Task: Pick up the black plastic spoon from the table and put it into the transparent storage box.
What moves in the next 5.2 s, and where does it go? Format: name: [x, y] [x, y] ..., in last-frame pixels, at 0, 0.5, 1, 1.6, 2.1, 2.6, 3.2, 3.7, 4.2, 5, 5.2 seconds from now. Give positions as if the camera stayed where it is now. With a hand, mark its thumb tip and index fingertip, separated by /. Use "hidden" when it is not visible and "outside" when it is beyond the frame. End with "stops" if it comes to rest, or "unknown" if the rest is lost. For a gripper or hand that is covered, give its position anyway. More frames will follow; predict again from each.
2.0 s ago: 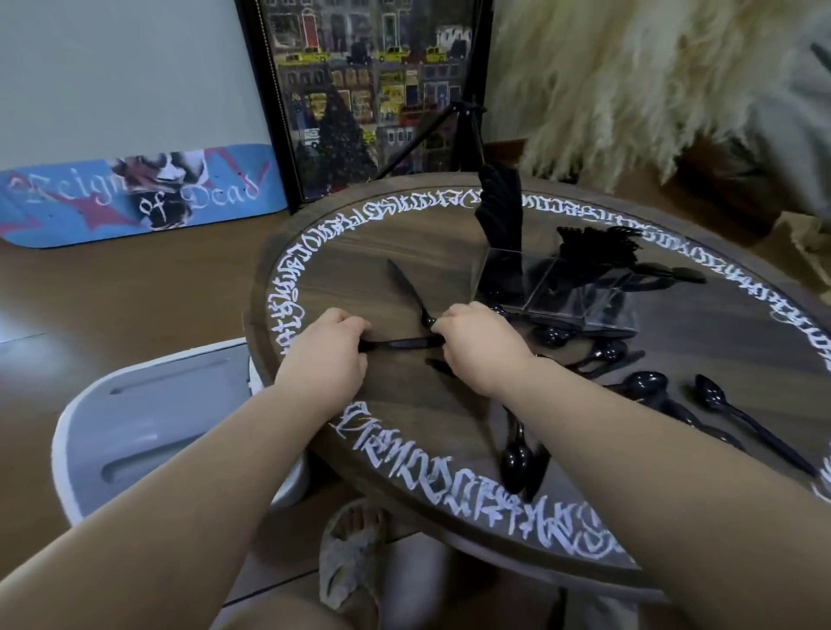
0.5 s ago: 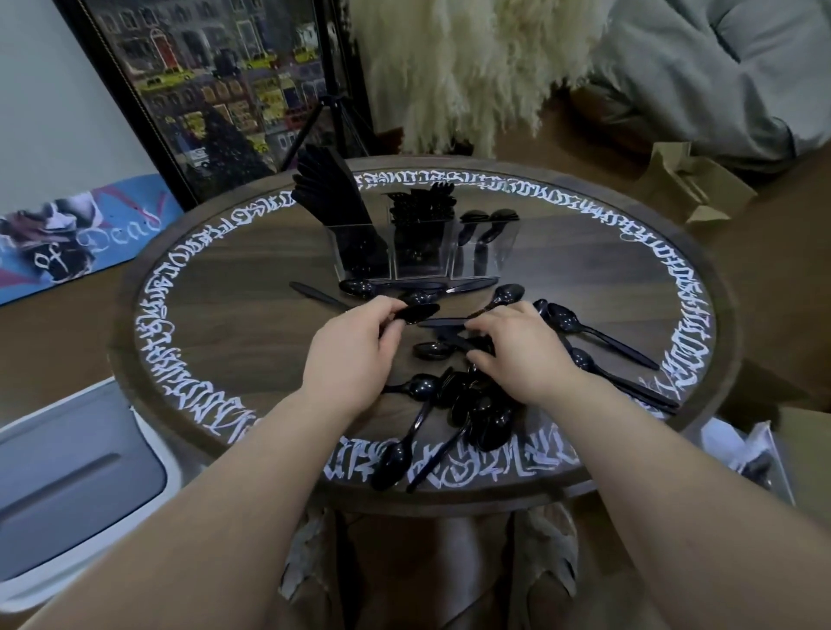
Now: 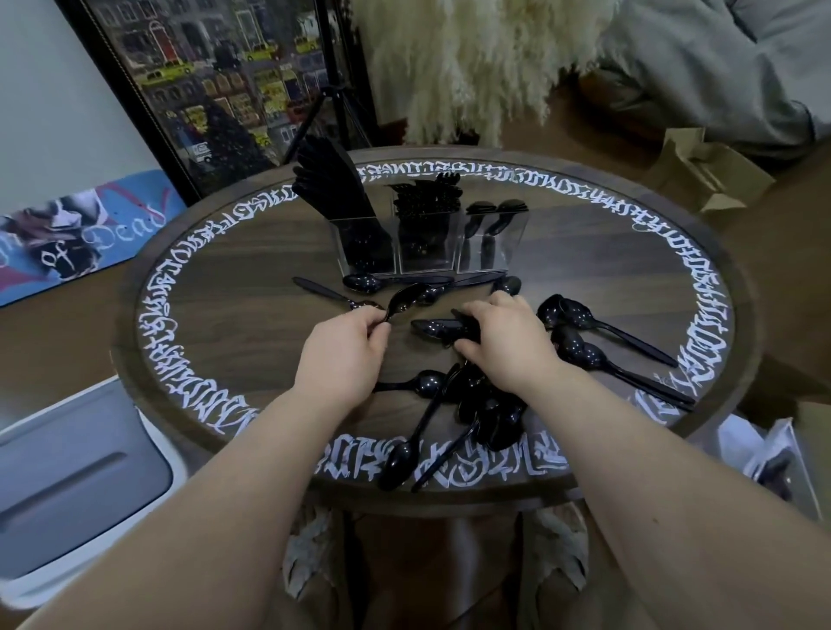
bunch of black plastic spoons: [397, 304] [372, 281] [389, 287] [362, 300] [344, 293] [317, 275] [382, 287] [399, 292] [386, 295] [377, 278] [383, 294]
left hand: [384, 319]/[386, 311] [354, 299]/[365, 301] [421, 289]/[416, 291] [365, 282]/[370, 297] [358, 283]/[354, 305] [327, 276]/[329, 300] [372, 292]/[362, 320] [393, 308]/[386, 311] [382, 304]/[383, 324] [370, 287]/[380, 313] [379, 288]/[379, 318]
right hand: [456, 337]/[462, 303] [448, 290]/[441, 277] [417, 308]/[409, 307] [394, 317]/[368, 306] [404, 329]/[416, 341] [443, 285]/[449, 298] [430, 312]/[415, 307] [437, 302]/[445, 283] [486, 254]/[459, 286] [414, 330]/[405, 302] [397, 351]/[392, 321]

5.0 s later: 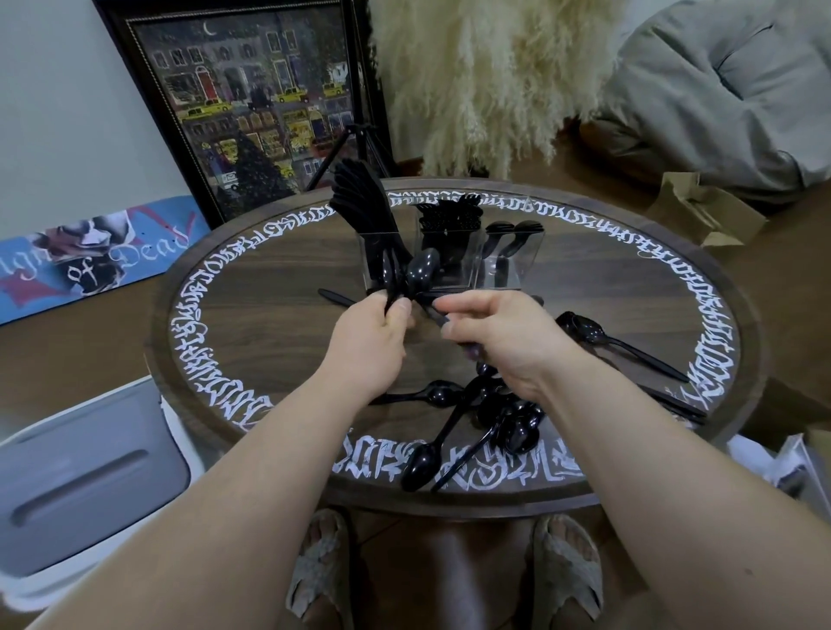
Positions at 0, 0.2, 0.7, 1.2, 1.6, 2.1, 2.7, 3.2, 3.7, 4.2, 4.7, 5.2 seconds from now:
bunch of black plastic spoons: [406, 283] [412, 298] [427, 322] [446, 331] [423, 336] [436, 325] [435, 315] [472, 299] [575, 150] [513, 239] stops
bunch of black plastic spoons: [340, 300] [340, 300] [340, 300] [340, 300] [340, 300] [340, 300] [340, 300] [340, 300] [340, 300] [340, 300] [340, 300] [379, 329]
left hand: [400, 291]/[407, 317] [408, 292]/[406, 320] [431, 308]/[437, 332] [386, 301]/[403, 308] [419, 323]/[443, 339] [452, 340]/[454, 342] [432, 320]/[446, 316] [447, 313]/[454, 289] [499, 245]/[502, 194] [487, 270]/[498, 221] [369, 330]/[373, 286] [367, 323]/[369, 306]
right hand: [439, 332]/[432, 305] [422, 351]/[419, 322] [460, 286]/[441, 299] [464, 294]/[446, 281] [450, 298]/[433, 290] [452, 302]/[434, 283] [461, 298]/[458, 275] [494, 291]/[489, 275] [625, 124]/[613, 111] [572, 223]/[544, 187] [493, 310]/[475, 274] [461, 316]/[446, 304]

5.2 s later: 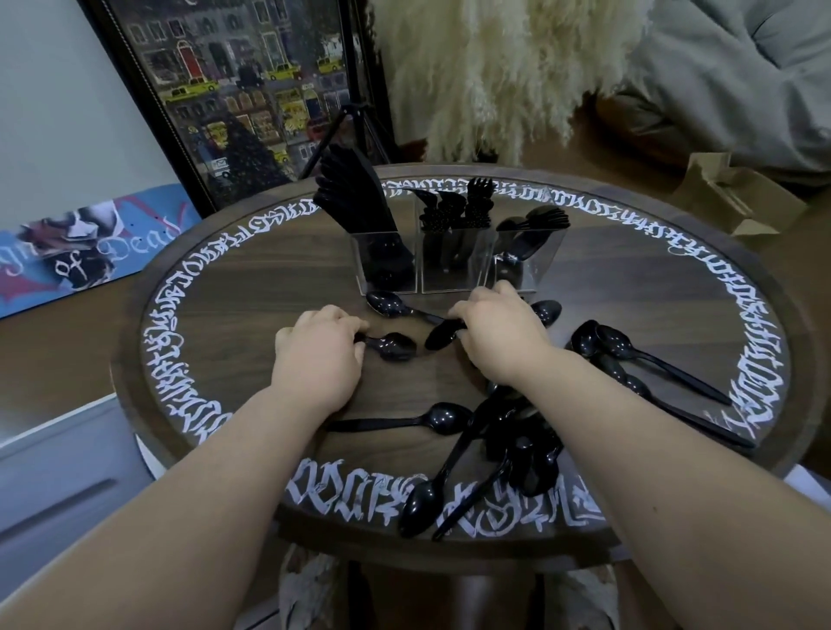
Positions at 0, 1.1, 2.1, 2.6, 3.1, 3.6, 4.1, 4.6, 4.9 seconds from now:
bunch of black plastic spoons: [374, 343] [407, 329] [468, 338] [477, 322] [455, 313] [497, 293] [567, 147] [516, 230] [527, 239]
left hand: [361, 334]/[364, 313] [427, 315]/[418, 349] [415, 301]/[434, 331] [468, 343]/[468, 378] [427, 327]/[442, 325] [451, 320]/[464, 276] [478, 276]/[475, 202] [482, 286]/[480, 214] [480, 316]/[479, 242]
right hand: [468, 324]/[450, 310] [463, 342]/[471, 377] [490, 307]/[486, 309] [490, 311]/[481, 272] [506, 288]/[483, 256] [567, 269]/[550, 240] [628, 114]/[611, 89] [537, 208]/[523, 191] [564, 244]/[539, 198]

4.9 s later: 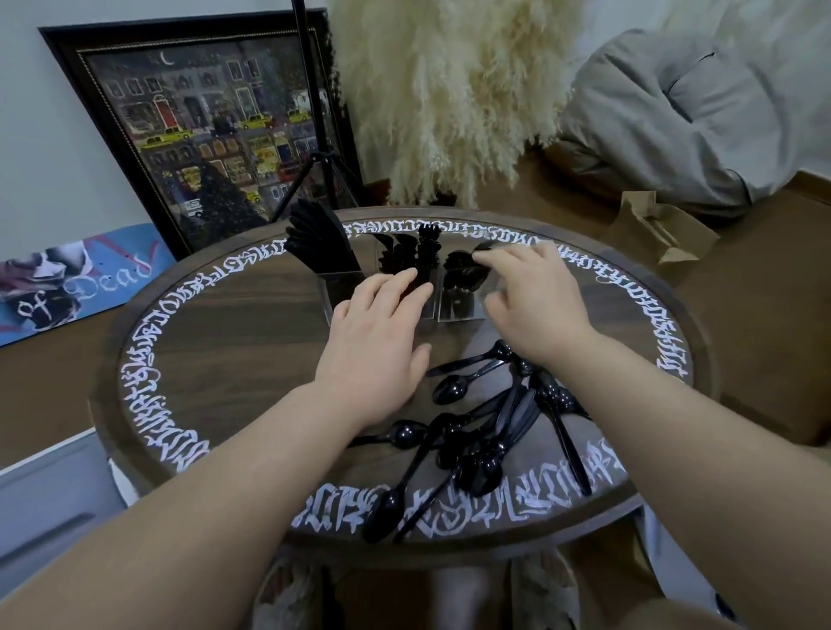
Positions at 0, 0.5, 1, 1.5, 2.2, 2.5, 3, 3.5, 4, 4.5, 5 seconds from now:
bunch of black plastic spoons: [406, 479] [406, 479] [397, 440] [389, 418] [437, 356] [438, 353] [441, 356] [434, 369] [435, 374] [437, 366] [439, 361]
black plastic spoon: [387, 438] [387, 438] [408, 414] [394, 446] hidden hidden hidden hidden hidden hidden hidden
left hand: [428, 343]/[425, 281] [441, 519]/[409, 431] [403, 454]/[379, 440] [396, 412]/[384, 383] [413, 417]/[420, 416] [414, 383]/[408, 411] [414, 384]/[422, 398] [407, 380]/[413, 421] [431, 403]/[405, 442] [430, 384]/[395, 418] [421, 379]/[399, 403]
right hand: [495, 281]/[474, 244] [518, 447]/[491, 389] [514, 445]/[490, 425] [483, 384]/[478, 378] [414, 373]/[431, 392] [455, 339]/[451, 355] [478, 347]/[467, 357] [460, 350]/[465, 363] [456, 351]/[449, 315] [470, 347]/[453, 316] [465, 350]/[450, 337]

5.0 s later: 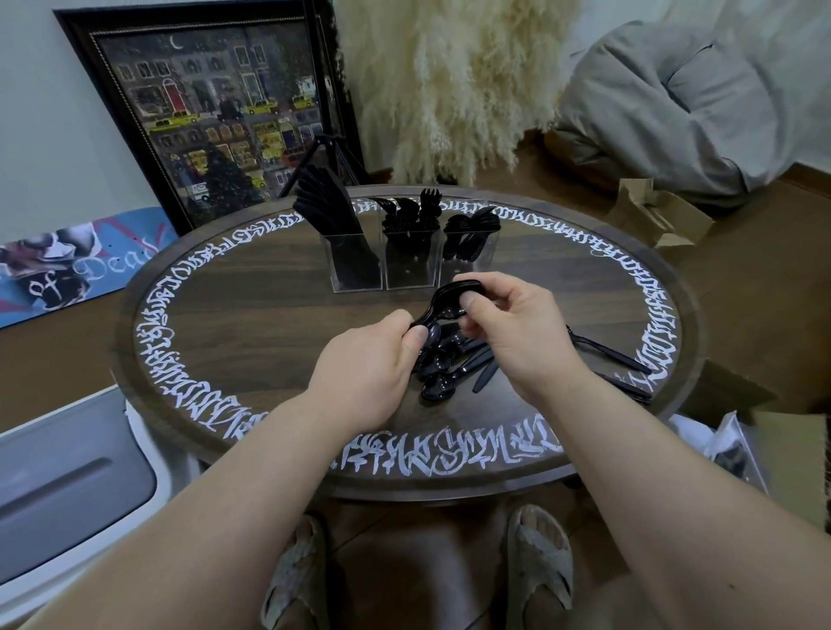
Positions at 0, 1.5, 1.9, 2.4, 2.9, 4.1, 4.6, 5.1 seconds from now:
bunch of black plastic spoons: [439, 309] [470, 237] [470, 237] [470, 237] [470, 237] hidden hidden hidden
bunch of black plastic spoons: [606, 364] [606, 364] [606, 364] [586, 354] [569, 328] [388, 323] [361, 321] [365, 323]
left hand: [421, 322]/[401, 346] [451, 285]/[448, 229] [538, 362]/[531, 320] [564, 383]/[533, 374] [497, 346]/[495, 320] [362, 335]/[373, 322] [356, 344]/[386, 348] [365, 330]/[367, 368]
right hand: [463, 296]/[449, 282] [512, 234]/[491, 181] [594, 343]/[598, 314] [582, 377]/[598, 382] [553, 359]/[568, 367] [386, 323]/[401, 341] [374, 312]/[401, 345] [387, 319]/[383, 336]

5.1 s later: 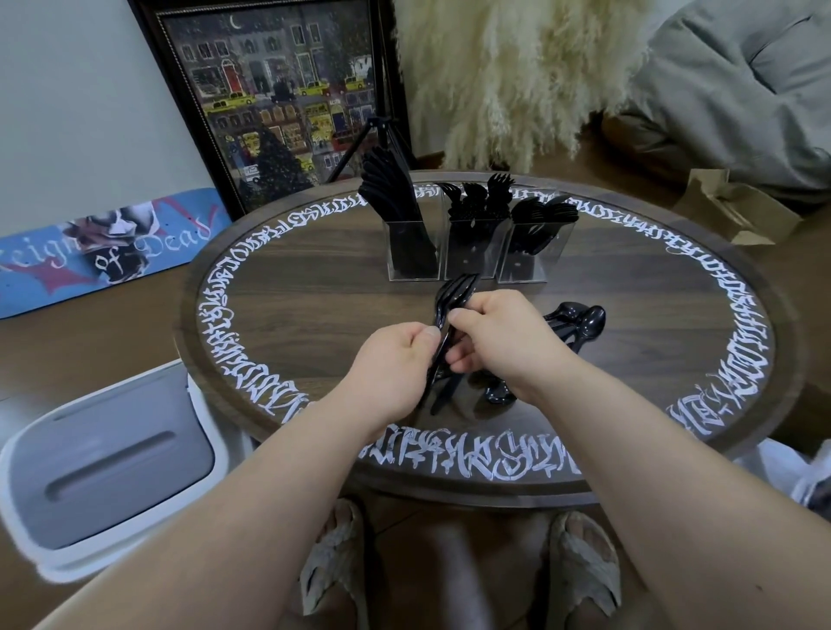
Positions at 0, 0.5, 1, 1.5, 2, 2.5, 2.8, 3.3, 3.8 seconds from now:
bunch of black plastic spoons: [445, 318] [434, 316] [440, 323] [467, 334] [457, 323] [476, 336] [468, 315] [509, 289] [609, 120]
left hand: [432, 324]/[431, 364] [420, 325]/[432, 355] [434, 333]/[450, 356] [461, 352]/[478, 371] [438, 325]/[435, 352] [447, 336]/[458, 368] [441, 327]/[432, 354] [478, 317]/[479, 297] [535, 237]/[524, 175]
right hand: [453, 312]/[451, 331] [440, 315]/[432, 312] [450, 276]/[469, 261] [452, 270]/[463, 302] [483, 259]/[489, 302] [493, 261]/[510, 305] [498, 291]/[485, 287] [552, 260]/[539, 242] [651, 94]/[632, 78]

